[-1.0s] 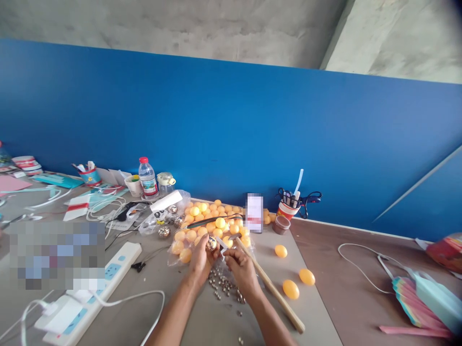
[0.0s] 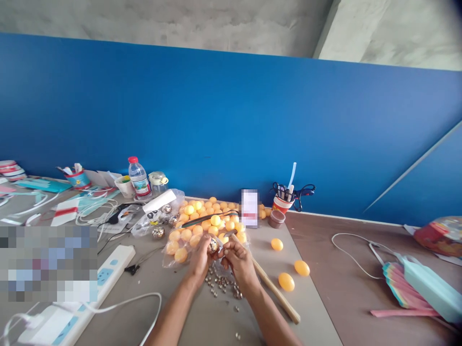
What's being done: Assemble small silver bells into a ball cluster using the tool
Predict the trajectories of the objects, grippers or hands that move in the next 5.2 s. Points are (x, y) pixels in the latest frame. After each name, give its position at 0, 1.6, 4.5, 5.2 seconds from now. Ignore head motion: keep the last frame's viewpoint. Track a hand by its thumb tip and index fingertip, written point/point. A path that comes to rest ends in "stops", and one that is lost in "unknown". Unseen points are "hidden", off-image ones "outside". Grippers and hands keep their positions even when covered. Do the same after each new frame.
right hand: (224, 249)/(224, 250) (222, 254)/(225, 257) (223, 263)/(219, 266) (228, 245)/(230, 253)

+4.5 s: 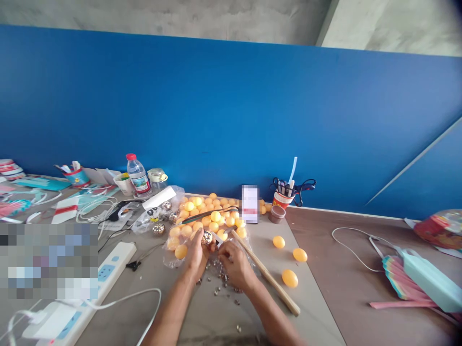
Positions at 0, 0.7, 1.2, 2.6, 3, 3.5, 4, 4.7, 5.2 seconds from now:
silver bell ball cluster: hidden (213, 236) (206, 237) (220, 240) (219, 239) (222, 238) (221, 240) (211, 235) (211, 234)
right hand: (222, 258)/(219, 261) (227, 240)/(229, 248) (229, 241)/(229, 243) (222, 247)/(225, 249) (222, 247)/(224, 251) (223, 248)/(225, 250) (223, 248)/(228, 251) (230, 292)/(223, 290) (226, 282)/(218, 276)

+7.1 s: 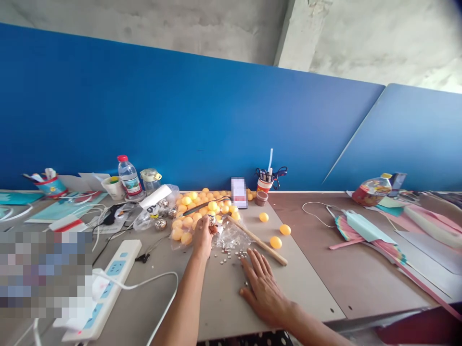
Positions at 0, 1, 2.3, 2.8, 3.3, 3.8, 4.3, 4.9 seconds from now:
right hand: (243, 289)/(240, 260) (226, 258)/(219, 255) (230, 244)/(226, 248) (234, 241)/(231, 242) (230, 229)/(229, 229) (221, 220)/(222, 225) (223, 220)/(223, 225) (222, 226)/(224, 228)

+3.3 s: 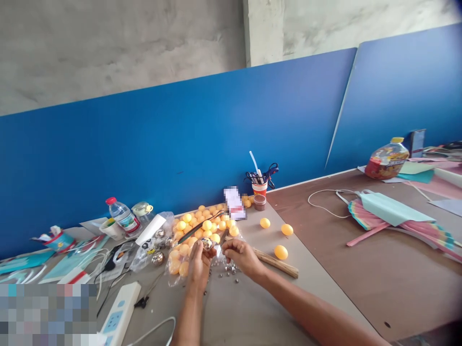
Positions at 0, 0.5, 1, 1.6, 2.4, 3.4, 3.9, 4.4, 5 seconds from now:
right hand: (224, 252)/(223, 252) (212, 245)/(216, 249) (214, 245)/(217, 249) (215, 250)/(219, 251) (215, 250)/(219, 251) (218, 285)/(215, 280) (212, 283)/(212, 280) (215, 267)/(214, 273) (216, 254)/(217, 257)

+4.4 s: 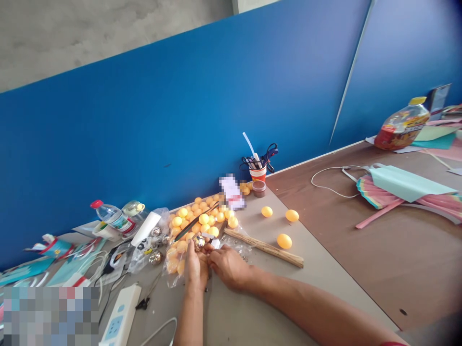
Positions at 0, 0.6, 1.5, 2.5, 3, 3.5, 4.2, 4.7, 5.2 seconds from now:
silver bell ball cluster: (199, 243) (200, 239) (200, 239) (206, 242) (207, 241) (208, 243) (210, 243) (212, 244) (198, 240)
right hand: (214, 264)/(213, 270) (214, 251)/(215, 255) (216, 248)/(214, 248) (212, 249)/(215, 249) (212, 249)/(215, 249) (215, 250)/(216, 249) (213, 251)/(217, 251) (214, 248)/(219, 247) (214, 264)/(214, 264)

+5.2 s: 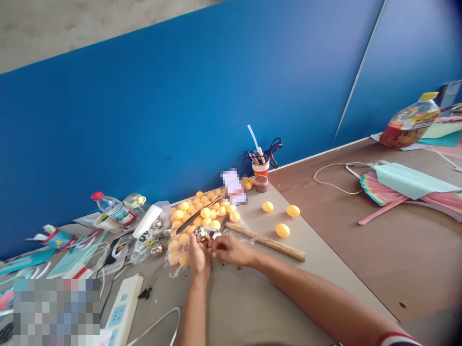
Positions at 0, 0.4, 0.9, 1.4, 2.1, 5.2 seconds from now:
silver bell ball cluster: (200, 234) (201, 233) (201, 233) (201, 233) (200, 234) (213, 235)
right hand: (216, 257)/(216, 257) (219, 267)/(214, 272) (221, 269)/(219, 269) (217, 272)/(215, 269) (216, 274)/(216, 271) (216, 241)/(219, 241)

